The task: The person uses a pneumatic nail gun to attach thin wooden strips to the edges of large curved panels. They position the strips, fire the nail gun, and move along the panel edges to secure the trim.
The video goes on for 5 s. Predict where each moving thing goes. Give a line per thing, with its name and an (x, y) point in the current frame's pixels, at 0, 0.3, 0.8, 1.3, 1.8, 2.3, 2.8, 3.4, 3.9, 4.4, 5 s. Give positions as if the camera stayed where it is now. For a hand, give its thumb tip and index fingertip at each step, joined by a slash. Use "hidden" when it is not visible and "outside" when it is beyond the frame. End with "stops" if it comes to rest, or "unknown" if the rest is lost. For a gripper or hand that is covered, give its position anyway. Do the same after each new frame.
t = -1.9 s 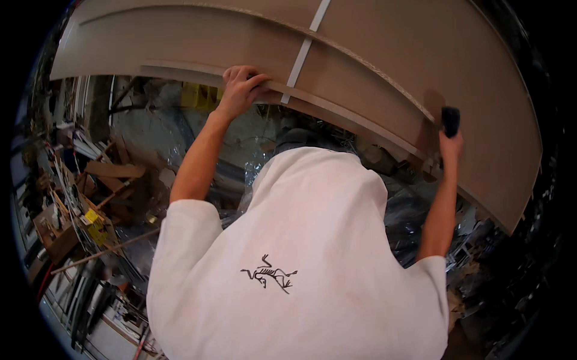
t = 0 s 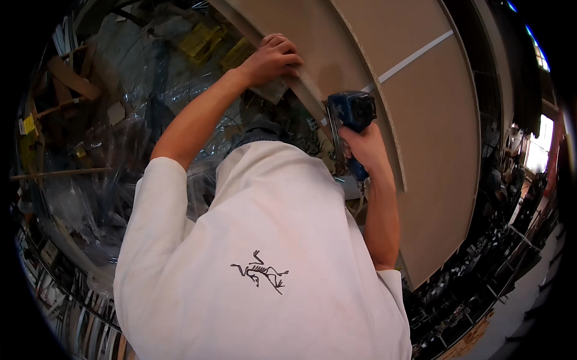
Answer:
blue pneumatic nail gun: (350, 121) (346, 112) (373, 155) (359, 152) (359, 163) (368, 229) (380, 272) (397, 277) (398, 278) (398, 280) (384, 280)
left hand: (294, 73)/(299, 62) (292, 72)/(299, 62) (313, 102)/(322, 93) (319, 110)/(327, 103) (323, 120)/(337, 111) (350, 167)/(361, 161) (370, 196)/(378, 192) (364, 184)/(372, 180) (360, 183)/(369, 177) (373, 208)/(381, 204) (375, 209)/(382, 206)
right hand: (342, 131)/(342, 134) (338, 119)/(339, 122) (359, 159)/(359, 158) (350, 157)/(349, 161) (350, 169)/(349, 170) (359, 228)/(359, 226) (377, 268)/(372, 271) (398, 273)/(394, 274) (400, 274)/(396, 275) (399, 276)/(396, 277) (385, 278)/(382, 277)

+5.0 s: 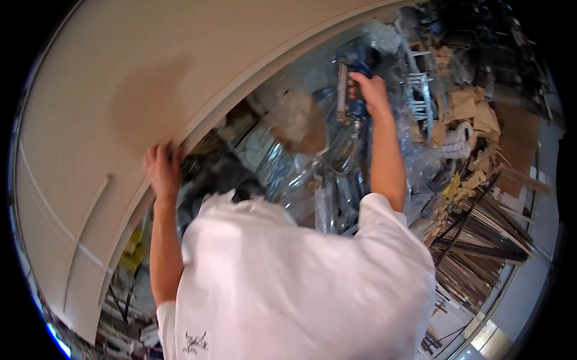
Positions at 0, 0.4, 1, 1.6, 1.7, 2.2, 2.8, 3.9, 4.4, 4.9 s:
blue pneumatic nail gun: (358, 76) (360, 192) (347, 194) (391, 67) (389, 57) (380, 30) (401, 21) (378, 23) (372, 25) (362, 27)
left hand: (176, 151)/(168, 141) (179, 140)/(171, 130) (183, 140)/(175, 137) (169, 152)/(156, 143) (170, 150)/(158, 143) (167, 155)/(160, 148) (165, 169)/(157, 163) (171, 159)/(162, 152) (189, 145)/(175, 132) (231, 114)/(215, 92)
right hand: (352, 75)/(352, 78) (363, 190)/(359, 187) (349, 180)/(346, 182) (388, 73)/(386, 75) (386, 61)/(385, 65) (375, 35)/(376, 40) (394, 22)/(395, 28) (373, 32)/(373, 32) (366, 34)/(367, 34) (356, 37)/(357, 37)

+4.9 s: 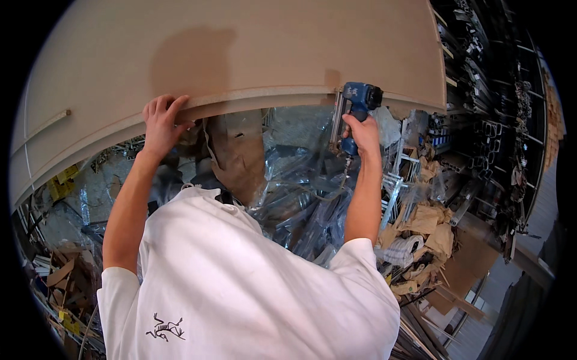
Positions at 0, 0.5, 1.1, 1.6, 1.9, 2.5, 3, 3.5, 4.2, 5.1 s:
blue pneumatic nail gun: (357, 108) (333, 107) (303, 107) (279, 105) (263, 107) (238, 109) (214, 110) (186, 114) (144, 124) (112, 127)
left hand: (187, 124)/(185, 96) (193, 121)/(191, 95) (152, 117)/(150, 105) (156, 116)/(154, 105) (158, 116)/(156, 104) (141, 122)/(137, 107) (96, 137)/(93, 129) (98, 136)/(95, 128) (83, 141)/(78, 134) (42, 162)/(37, 171)
right hand: (345, 115)/(347, 115) (321, 117)/(324, 117) (292, 120)/(295, 118) (268, 119)/(274, 116) (252, 123)/(259, 119) (227, 127)/(236, 119) (205, 131)/(216, 121) (179, 135)/(189, 126) (141, 144)/(150, 133) (113, 148)/(120, 137)

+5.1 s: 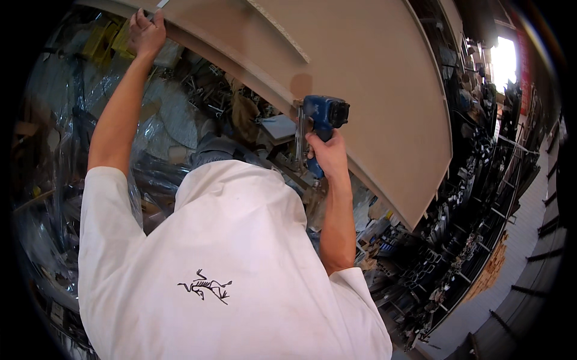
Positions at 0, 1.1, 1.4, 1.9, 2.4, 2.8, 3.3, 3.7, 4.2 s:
blue pneumatic nail gun: (321, 122) (315, 125) (327, 126) (324, 153) (323, 117) (337, 113) (334, 112) (333, 105) (344, 109)
left hand: (161, 11)/(138, 9) (288, 141)/(290, 114) (300, 152)/(300, 132) (297, 171)/(291, 160) (232, 166)/(223, 152) (126, 190)/(121, 189) (143, 189)/(143, 188) (125, 201)/(128, 202) (144, 187)/(142, 188)
right hand: (309, 134)/(313, 131) (330, 115)/(326, 114) (335, 113)/(332, 114) (320, 132)/(319, 142) (342, 110)/(335, 106) (355, 109)/(350, 103) (324, 123)/(325, 122) (331, 122)/(337, 127) (275, 203)/(277, 205)

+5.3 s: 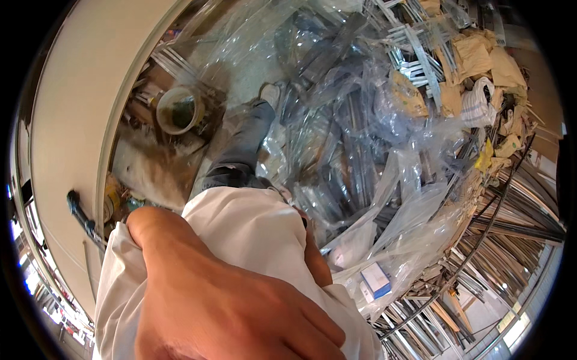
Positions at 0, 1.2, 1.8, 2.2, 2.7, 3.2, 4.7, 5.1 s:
right hand: (290, 209)/(294, 206) (392, 44)/(389, 47) outside outside unknown

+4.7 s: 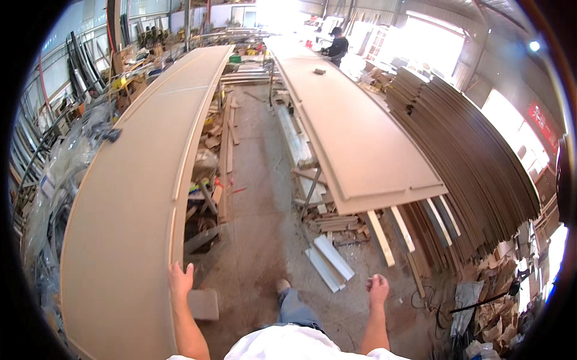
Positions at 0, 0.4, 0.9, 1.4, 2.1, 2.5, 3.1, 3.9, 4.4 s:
silver strip of nails: hidden hidden hidden hidden hidden hidden (322, 83) (317, 77) (282, 87)
left hand: (189, 266)/(175, 262) (175, 245)/(163, 246) (179, 171)/(171, 177) (221, 137)/(216, 140) (225, 138)/(223, 140) (230, 105)/(230, 107) (228, 112)/(225, 117) (230, 102)/(228, 106) (258, 93)/(257, 96)
right hand: (376, 276)/(374, 275) (344, 192)/(351, 187) (322, 147)/(331, 148) (324, 130)/(328, 138) (305, 89)/(309, 94) (319, 78)/(322, 79) (322, 83)/(323, 83) (317, 76)/(316, 78) (284, 86)/(284, 89)

